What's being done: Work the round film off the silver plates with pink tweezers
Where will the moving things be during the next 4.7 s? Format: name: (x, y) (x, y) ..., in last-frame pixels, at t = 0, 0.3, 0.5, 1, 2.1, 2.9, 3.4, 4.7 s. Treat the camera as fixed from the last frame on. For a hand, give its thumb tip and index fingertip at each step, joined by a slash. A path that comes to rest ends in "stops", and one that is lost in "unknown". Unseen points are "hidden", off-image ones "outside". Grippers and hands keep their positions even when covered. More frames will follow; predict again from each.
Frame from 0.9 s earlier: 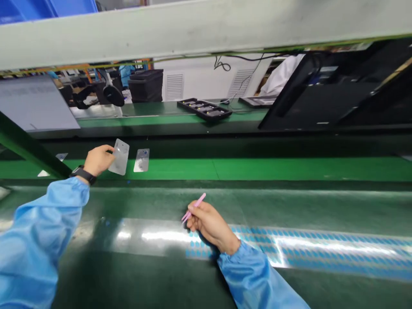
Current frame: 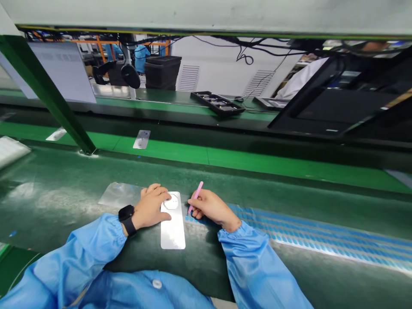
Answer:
pink tweezers: (196, 197) (195, 197) (197, 196) (190, 189) (190, 189) (189, 190) (189, 190) (194, 187)
round blue film: (188, 218) (188, 218) (188, 216) (181, 207) (180, 205) (180, 203) (180, 203) hidden
left hand: (167, 218)/(171, 201) (170, 217)/(174, 201) (173, 220)/(175, 203) (175, 225)/(178, 205) (174, 224)/(178, 204) (174, 223)/(178, 205) (174, 222)/(179, 211) (173, 220)/(180, 212)
right hand: (184, 202)/(190, 206) (184, 201)/(190, 207) (185, 197)/(192, 205) (183, 191)/(185, 197) (182, 191)/(185, 197) (182, 192)/(185, 197) (181, 192)/(184, 196) (184, 187)/(188, 191)

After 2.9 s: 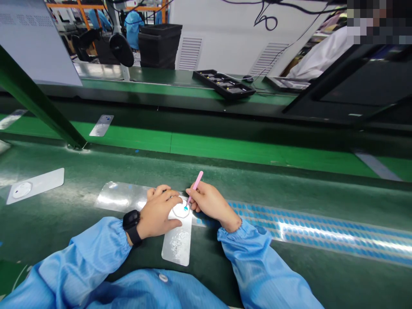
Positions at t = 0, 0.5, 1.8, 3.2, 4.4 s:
pink tweezers: (194, 188) (194, 188) (200, 185) (208, 181) (208, 182)
silver plate: (177, 233) (180, 235) (196, 237) (132, 129) (132, 129)
silver plate: (35, 185) (35, 185) (35, 185) (35, 185) (43, 189)
round blue film: (186, 208) (186, 209) hidden (142, 124) (142, 124)
left hand: (179, 224)/(182, 204) (178, 223)/(183, 211) (177, 221)/(184, 212) (130, 123)/(131, 119) (42, 195)/(53, 178)
right hand: (186, 191)/(190, 197) (186, 191)/(189, 195) (189, 185)/(193, 190) (203, 176)/(202, 187) (195, 179)/(200, 187)

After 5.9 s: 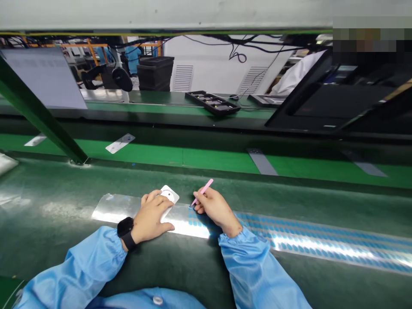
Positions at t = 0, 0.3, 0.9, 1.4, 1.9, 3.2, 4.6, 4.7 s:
pink tweezers: (202, 192) (203, 193) (203, 193) (181, 198) (183, 199) (184, 203) stops
silver plate: (161, 206) (159, 206) (157, 235) (159, 244) stops
round blue film: (191, 209) (191, 209) (191, 210) (169, 218) stops
left hand: (171, 229)/(174, 207) (168, 219)/(170, 199) (161, 227)/(166, 204) (169, 238)/(173, 208) (169, 239)/(173, 209) (168, 235)/(170, 211) (168, 237)/(169, 216) (169, 237)/(169, 218)
right hand: (193, 193)/(195, 198) (192, 193)/(197, 200) (191, 192)/(197, 200) (169, 199)/(176, 206) (171, 201)/(176, 207) (172, 201)/(177, 210) (173, 204)/(175, 209) (173, 204)/(175, 209)

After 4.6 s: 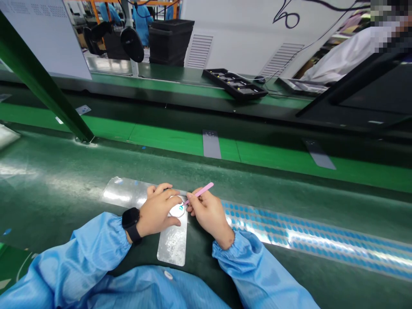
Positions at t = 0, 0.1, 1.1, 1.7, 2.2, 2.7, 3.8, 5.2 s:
pink tweezers: (199, 193) (199, 193) (202, 190) (201, 190) (201, 190) (207, 188) (204, 188) (205, 186)
silver plate: (173, 232) (173, 233) (188, 241) (189, 242) (189, 243) (192, 225) (76, 111) (76, 111)
silver plate: (211, 143) (211, 143) (211, 143) (211, 143) (211, 143) (211, 143) (163, 124) (166, 234)
round blue film: (182, 208) (181, 208) hidden hidden (178, 207) (169, 189) (113, 118) (113, 118)
left hand: (179, 225)/(181, 205) (179, 225)/(181, 207) (177, 221)/(178, 211) (177, 221)/(178, 211) (175, 221)/(175, 208) (170, 201)/(176, 184) (163, 133)/(159, 129) (172, 211)/(173, 197)
right hand: (187, 194)/(189, 199) (187, 194)/(189, 199) (190, 188)/(192, 194) (189, 189)/(192, 193) (190, 188)/(191, 192) (197, 184)/(198, 191) (198, 181)/(195, 190) (192, 184)/(196, 189)

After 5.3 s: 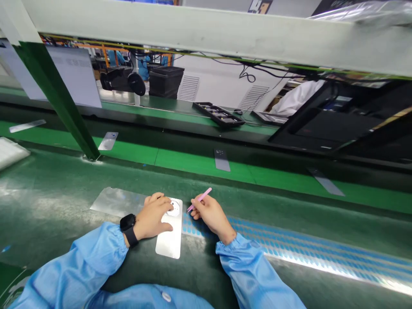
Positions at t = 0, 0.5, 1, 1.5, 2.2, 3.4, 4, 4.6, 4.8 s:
pink tweezers: (200, 200) (198, 199) (192, 195) (190, 197) (190, 196) (189, 197) (189, 196) (193, 194) (193, 194)
silver plate: (170, 229) (168, 231) (170, 234) (170, 235) (170, 236) (169, 239) (168, 241) (165, 239) (164, 237)
round blue film: (186, 215) (185, 215) (179, 214) (178, 215) (178, 215) (177, 217) (176, 218) (170, 205) (168, 201)
left hand: (170, 229)/(173, 212) (174, 231)/(174, 212) (176, 233)/(174, 211) (176, 234)/(176, 211) (176, 234)/(176, 210) (175, 235)/(175, 214) (173, 233)/(176, 218) stops
right hand: (188, 199)/(192, 204) (188, 197)/(193, 205) (181, 195)/(185, 203) (181, 197)/(183, 202) (182, 198)/(183, 202) (181, 199)/(182, 203) (181, 199)/(182, 203) (183, 192)/(186, 198) (184, 193)/(186, 198)

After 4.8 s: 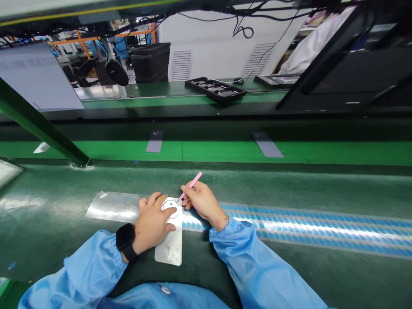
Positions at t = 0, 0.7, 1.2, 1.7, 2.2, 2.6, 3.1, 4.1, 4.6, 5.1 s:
pink tweezers: (190, 186) (193, 184) (193, 183) (193, 183) (195, 195) (195, 196) (194, 197) (186, 194) stops
silver plate: (169, 232) (159, 200) (147, 144) stops
silver plate: (155, 141) (155, 141) (146, 133) (138, 135) (152, 234) (154, 237) (154, 242) (156, 239) stops
round blue film: (171, 195) (164, 183) (152, 140) stops
round blue film: hidden hidden hidden hidden (184, 215) (184, 215) (183, 216) (174, 214) stops
left hand: (173, 227)/(176, 211) (157, 188)/(161, 181) (149, 137)/(147, 133) (131, 137)/(132, 131) (151, 221)/(158, 213) (166, 225)/(168, 207) (171, 231)/(172, 211) (172, 234)/(173, 211) (172, 234)/(172, 213) (171, 234)/(173, 220)
right hand: (180, 186)/(183, 192) (182, 181)/(188, 190) (183, 179)/(187, 186) (181, 179)/(186, 186) (185, 197)/(188, 200) (187, 198)/(189, 201) (183, 198)/(190, 204) (176, 197)/(179, 203) stops

